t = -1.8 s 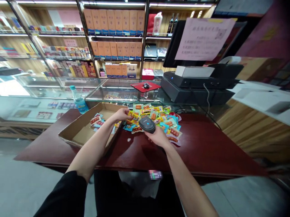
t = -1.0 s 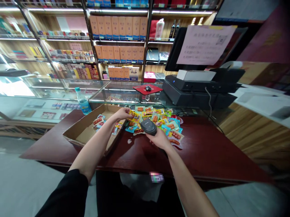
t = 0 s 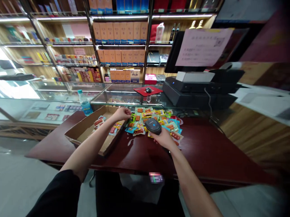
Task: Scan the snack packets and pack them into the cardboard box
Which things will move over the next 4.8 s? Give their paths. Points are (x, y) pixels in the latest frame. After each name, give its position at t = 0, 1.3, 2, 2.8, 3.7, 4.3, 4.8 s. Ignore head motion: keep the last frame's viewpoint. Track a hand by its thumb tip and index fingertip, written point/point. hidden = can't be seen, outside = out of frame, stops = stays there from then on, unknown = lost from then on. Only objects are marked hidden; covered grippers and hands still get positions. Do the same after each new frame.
black handheld barcode scanner: (153, 126) (155, 129) (156, 131) (157, 130) (159, 128) (161, 130) (159, 130)
blue snack packet: (130, 129) (139, 130) (142, 118) (141, 113) hidden hidden hidden
yellow snack packet: hidden hidden hidden (139, 125) (139, 125) (140, 126) (142, 118)
left hand: (131, 117)/(131, 115) (138, 132)/(141, 126) (144, 120)/(139, 117) (142, 114)/(136, 111) (136, 119)/(136, 117) (140, 125)/(142, 125) (144, 120)/(140, 118)
right hand: (150, 132)/(152, 133) (152, 136)/(153, 134) (153, 137)/(153, 133) (154, 136)/(155, 135) (156, 133)/(158, 133) (158, 135)/(159, 133) (156, 136)/(157, 135)

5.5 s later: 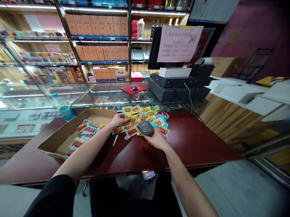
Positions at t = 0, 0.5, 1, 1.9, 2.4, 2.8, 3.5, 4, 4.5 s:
yellow snack packet: (130, 118) (107, 112) (99, 119) (83, 134) (83, 134) (83, 134) hidden hidden hidden
yellow sausage snack packet: (132, 131) (132, 131) (132, 131) (133, 127) (131, 126) (132, 125) (115, 114) (81, 136) (81, 136)
left hand: (132, 120)/(128, 119) (108, 114)/(104, 113) (112, 118)/(109, 116) (129, 133)/(132, 130) (132, 125)/(130, 125) (132, 123)/(129, 123) (113, 114)/(112, 113) (87, 123)/(87, 122) (125, 137)/(125, 129)

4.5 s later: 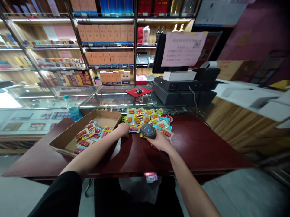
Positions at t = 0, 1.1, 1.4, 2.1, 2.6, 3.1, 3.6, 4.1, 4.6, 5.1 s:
black handheld barcode scanner: (148, 131) (147, 133) (147, 133) (146, 131) (143, 130) (157, 129) (159, 130) (154, 129) (155, 127) (148, 128)
green snack packet: (126, 132) (134, 123) (134, 123) (120, 113) (98, 128) (98, 128) (98, 128) hidden hidden hidden
long orange sausage stick packet: hidden hidden hidden hidden hidden (148, 124) (148, 123) (133, 120) (132, 120) (119, 116)
left hand: (128, 138)/(129, 131) (134, 124)/(133, 120) (134, 123)/(133, 121) (120, 114)/(118, 112) (103, 113)/(102, 111) (142, 127)/(142, 124) (143, 130)/(143, 127) (130, 123)/(129, 119) (129, 122)/(128, 119) (117, 119)/(116, 116)
right hand: (146, 138)/(148, 136) (146, 140)/(146, 137) (146, 140)/(146, 138) (145, 138)/(147, 137) (142, 137)/(144, 136) (155, 136)/(155, 132) (157, 137)/(157, 133) (152, 136)/(153, 133) (153, 134)/(154, 129) (147, 134)/(148, 133)

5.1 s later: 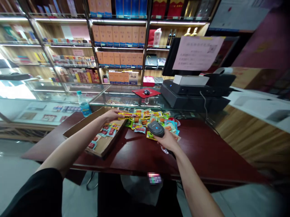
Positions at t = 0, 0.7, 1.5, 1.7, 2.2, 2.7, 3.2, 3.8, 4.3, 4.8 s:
black handheld barcode scanner: (156, 129) (149, 127) (167, 130) (165, 131) (152, 130) (151, 130) (149, 128) (153, 126) (162, 129) (159, 130)
long orange sausage stick packet: (128, 115) (110, 124) (110, 124) (110, 124) (110, 124) (110, 124) (110, 124) hidden hidden hidden
green snack packet: hidden hidden (155, 130) (155, 128) (140, 118) (140, 119) (126, 112) (121, 116) (117, 118) (117, 118)
yellow snack packet: hidden hidden (152, 137) (152, 137) (152, 137) (152, 137) (152, 137) (152, 137) (153, 136) (148, 128)
left hand: (125, 118)/(125, 115) (119, 118)/(116, 117) (152, 136)/(150, 133) (152, 134)/(149, 131) (139, 121)/(137, 118) (139, 121)/(137, 118) (126, 115)/(124, 113) (139, 122)/(139, 120) (151, 134)/(152, 132) unknown
right hand: (154, 135)/(155, 134) (148, 134)/(149, 133) (164, 136)/(165, 134) (163, 136)/(164, 134) (150, 137)/(149, 132) (150, 137)/(149, 132) (147, 134)/(148, 133) (151, 133)/(152, 131) (160, 135)/(160, 131) (157, 136)/(157, 133)

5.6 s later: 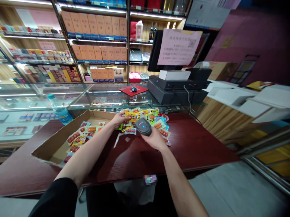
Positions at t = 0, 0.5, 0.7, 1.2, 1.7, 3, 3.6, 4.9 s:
yellow snack packet: (130, 116) (130, 116) (131, 117) (108, 111) hidden hidden hidden hidden
blue snack packet: hidden hidden hidden hidden hidden (132, 122) (134, 122) (95, 141)
left hand: (133, 118)/(131, 114) (133, 119)/(131, 114) (132, 119)/(131, 114) (109, 111)/(107, 110) (111, 115)/(108, 115) (134, 122)/(131, 118) (134, 122)/(131, 119) (123, 117)/(121, 116)

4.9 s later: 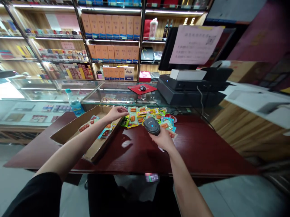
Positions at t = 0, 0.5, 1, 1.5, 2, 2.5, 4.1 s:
black handheld barcode scanner: (152, 125) (161, 126) (159, 128) (151, 127) (149, 128) (151, 126) (161, 129)
long yellow snack packet: hidden (147, 123) (150, 121) (136, 126) (131, 115) (130, 110) (111, 119)
left hand: (129, 114)/(128, 112) (145, 125)/(145, 120) (150, 132)/(152, 129) (132, 131)/(131, 129) (133, 117)/(132, 114) (132, 111)/(130, 109) (146, 130)/(145, 124)
right hand: (150, 132)/(151, 129) (157, 133)/(159, 128) (157, 134)/(158, 130) (149, 135)/(150, 130) (146, 135)/(147, 129) (149, 133)/(149, 130) (157, 135)/(158, 130)

